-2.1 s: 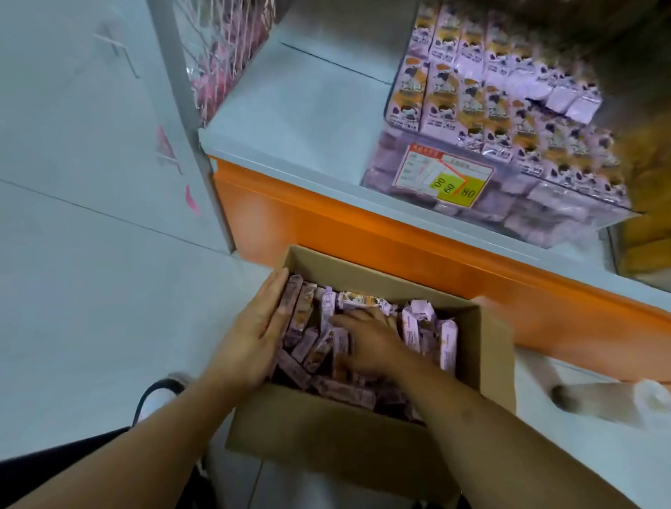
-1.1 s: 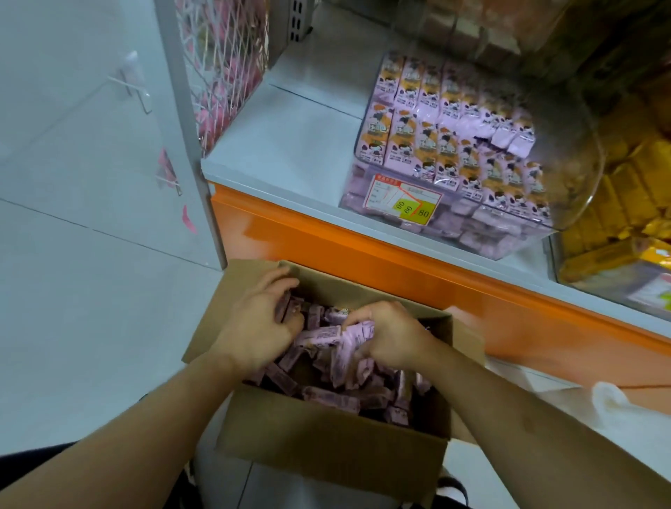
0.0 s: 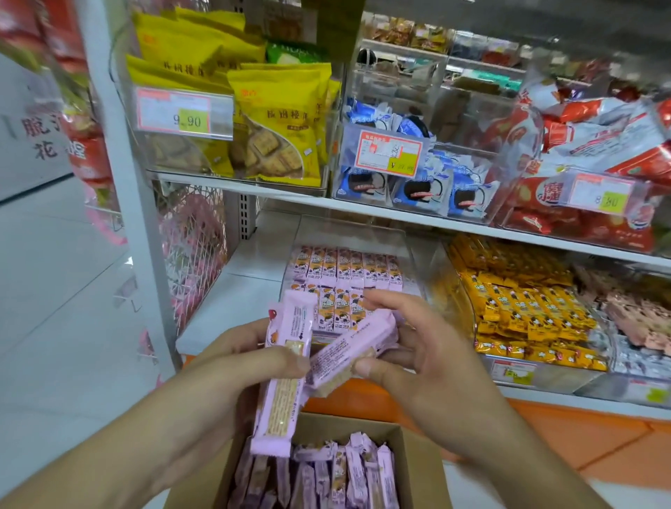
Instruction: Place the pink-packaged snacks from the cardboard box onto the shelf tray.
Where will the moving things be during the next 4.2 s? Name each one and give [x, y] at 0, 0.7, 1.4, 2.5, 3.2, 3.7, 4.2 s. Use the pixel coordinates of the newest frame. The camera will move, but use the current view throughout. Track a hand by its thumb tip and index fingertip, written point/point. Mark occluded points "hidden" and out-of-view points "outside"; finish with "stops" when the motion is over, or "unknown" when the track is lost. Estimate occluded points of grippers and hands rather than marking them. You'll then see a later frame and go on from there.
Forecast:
pink wrapped snack bar: [351, 349] [348, 341] [318, 257] [302, 256] stops
pink wrapped snack bar: [285, 373] [279, 374] [229, 314] [334, 353] [340, 322] [307, 358] [322, 268]
pink wrapped snack bar: [272, 341] [253, 386] [210, 325] [297, 338] [267, 334] [249, 335] [253, 331]
left hand: [306, 385]/[325, 350] [294, 378]/[315, 346] [245, 304]/[245, 298] [337, 344]/[336, 325] [312, 336]/[305, 326] [296, 313]/[298, 322] [279, 294]/[283, 306]
right hand: [355, 368]/[358, 304] [367, 350]/[369, 310] [316, 261]/[321, 264] [345, 326]/[344, 321] [370, 318]/[374, 302] [304, 412]/[293, 297] [304, 291]/[324, 244]

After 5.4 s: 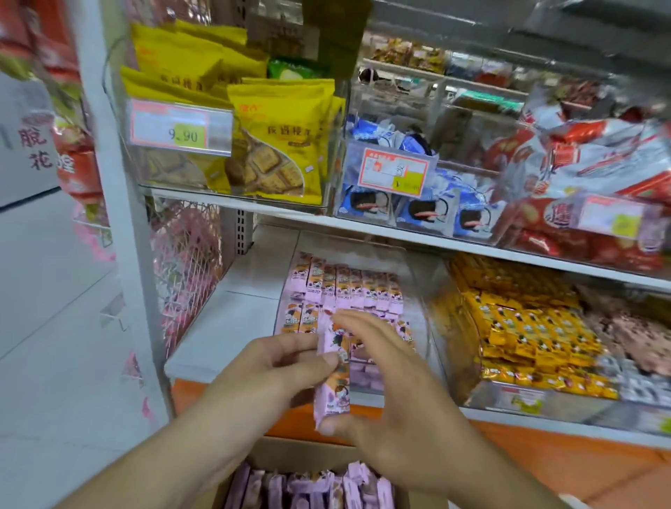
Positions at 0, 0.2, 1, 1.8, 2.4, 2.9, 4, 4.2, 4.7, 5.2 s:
pink wrapped snack bar: [333, 369] [352, 327] [330, 281] stops
pink wrapped snack bar: hidden hidden hidden hidden outside outside [371, 366] [343, 368] [321, 396] [312, 380]
pink wrapped snack bar: hidden hidden hidden hidden hidden hidden [297, 396] [256, 383] [253, 435] [255, 426]
left hand: [336, 364]/[343, 352] [301, 334]/[295, 297] [296, 339]/[288, 294] outside/[367, 462] outside/[385, 475] outside/[385, 486] [355, 344]/[340, 312] [309, 332]/[314, 329] [323, 396]/[315, 377] [317, 373]/[307, 369]
right hand: [318, 426]/[329, 315] [336, 362]/[354, 295] [333, 301]/[342, 262] outside/[410, 472] outside/[412, 479] outside/[411, 477] [380, 383]/[368, 352] [350, 383]/[353, 357] [335, 359]/[347, 335] [294, 442]/[316, 331]

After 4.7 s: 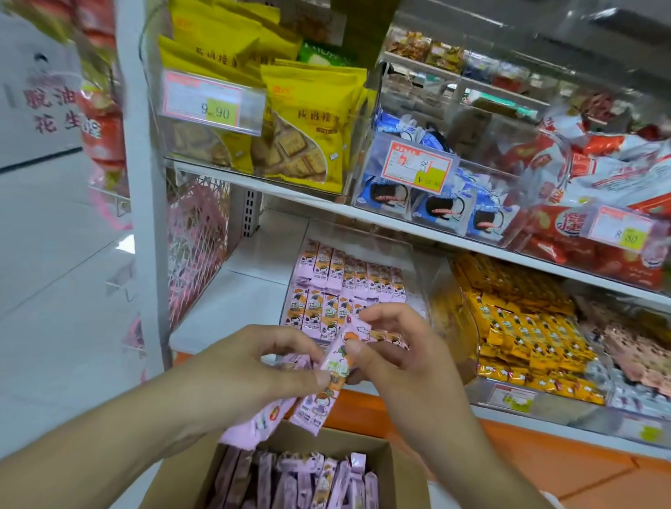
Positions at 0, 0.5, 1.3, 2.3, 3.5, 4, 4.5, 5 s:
pink wrapped snack bar: [332, 376] [325, 361] [350, 271] stops
pink wrapped snack bar: [265, 407] [267, 400] [279, 378] [325, 365] [358, 332] [364, 272] stops
left hand: [335, 376]/[326, 359] [329, 355]/[317, 350] [271, 382]/[281, 355] [328, 332]/[345, 337] [318, 322]/[316, 299] unknown
right hand: [346, 343]/[359, 321] [304, 417]/[331, 315] [346, 280]/[352, 242] [311, 412]/[343, 311] [345, 364]/[365, 300] [360, 284]/[363, 259] [416, 336]/[407, 313] outside/[394, 465]

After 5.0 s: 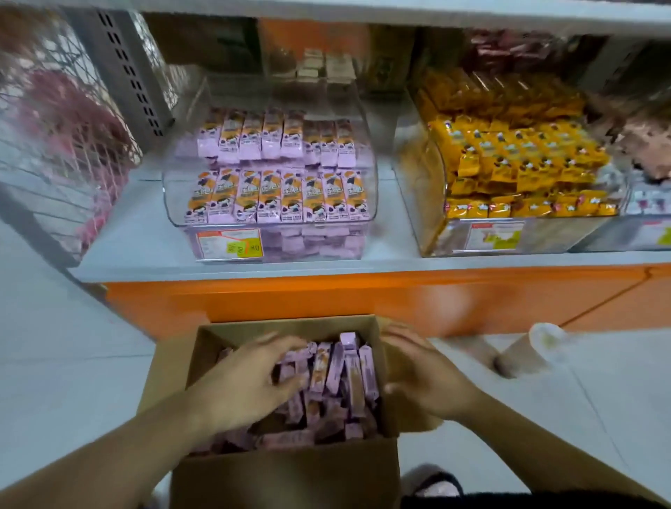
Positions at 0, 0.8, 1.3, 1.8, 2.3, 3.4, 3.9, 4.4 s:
pink wrapped snack bar: hidden hidden hidden [344, 281] [290, 245] [221, 217] [317, 127] [307, 128]
pink wrapped snack bar: [355, 380] [355, 381] [351, 375] [334, 314] [63, 266] [125, 291] [161, 231] [170, 232]
pink wrapped snack bar: hidden hidden hidden [279, 339] [66, 325] [103, 346] [142, 298] [152, 291]
left hand: [310, 379]/[314, 339] [366, 384]/[354, 351] [361, 379]/[351, 350] [350, 315]/[343, 248] [171, 252]/[147, 211] [219, 201]/[233, 225] [222, 173]/[228, 195] [224, 169]/[230, 194]
right hand: [380, 387]/[375, 337] [383, 390]/[383, 342] [384, 391]/[380, 341] [377, 274]/[367, 248] [296, 162]/[335, 192] [209, 302]/[184, 138] [303, 156]/[315, 96] [298, 148]/[298, 99]

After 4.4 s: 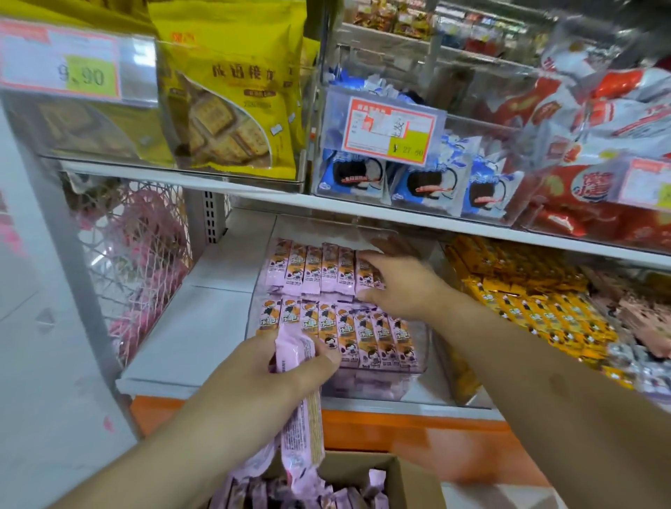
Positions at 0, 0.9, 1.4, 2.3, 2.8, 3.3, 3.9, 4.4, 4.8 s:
pink wrapped snack bar: [301, 409] [345, 395] [375, 376] [365, 386] [393, 282] [377, 277] stops
pink wrapped snack bar: [257, 457] [258, 461] [263, 491] [281, 505] [289, 424] [294, 424] [318, 394] [340, 389] [348, 393]
left hand: [335, 341]/[329, 357] [336, 372]/[331, 358] [369, 435]/[359, 384] [384, 395]/[372, 433] [337, 396]/[352, 369] [320, 424]/[349, 369] [338, 356]/[340, 345] [337, 408]/[328, 353] [371, 456]/[350, 328]
right hand: [356, 292]/[358, 249] [368, 418]/[357, 390] [416, 362]/[422, 343] [351, 448]/[370, 331] [385, 312]/[395, 267] [373, 291]/[371, 258] [345, 401]/[352, 308] [329, 479]/[338, 353] [345, 477]/[353, 341]

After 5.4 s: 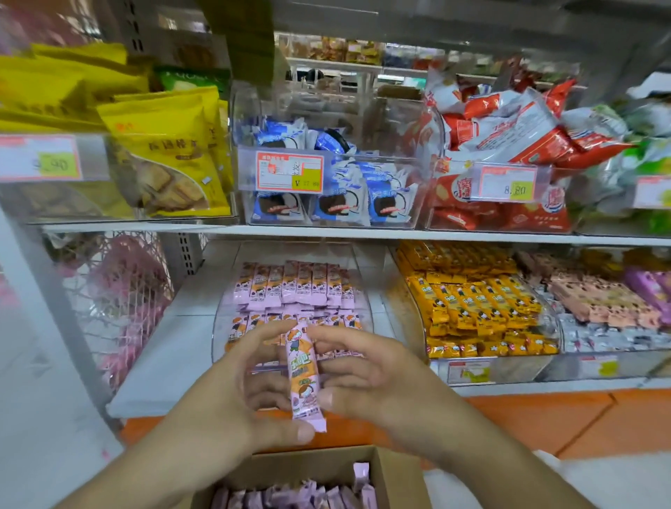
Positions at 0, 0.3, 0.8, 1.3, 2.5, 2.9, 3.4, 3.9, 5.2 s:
pink wrapped snack bar: [304, 376] [331, 315] [349, 289] [350, 286] [347, 278] stops
bunch of pink snack bars: hidden hidden hidden hidden hidden outside outside outside [261, 425]
left hand: [312, 452]/[303, 328] [344, 360]/[334, 276] [357, 305]/[349, 257] [350, 290]/[348, 262] outside/[246, 479] outside/[189, 477] outside/[188, 480] outside/[188, 479] [225, 388]/[246, 382]
right hand: [322, 402]/[311, 332] [360, 331]/[359, 285] [372, 335]/[367, 304] [373, 333]/[366, 299] [344, 503]/[336, 479] outside/[289, 472] outside/[277, 488] outside/[276, 494] [264, 421]/[263, 356]

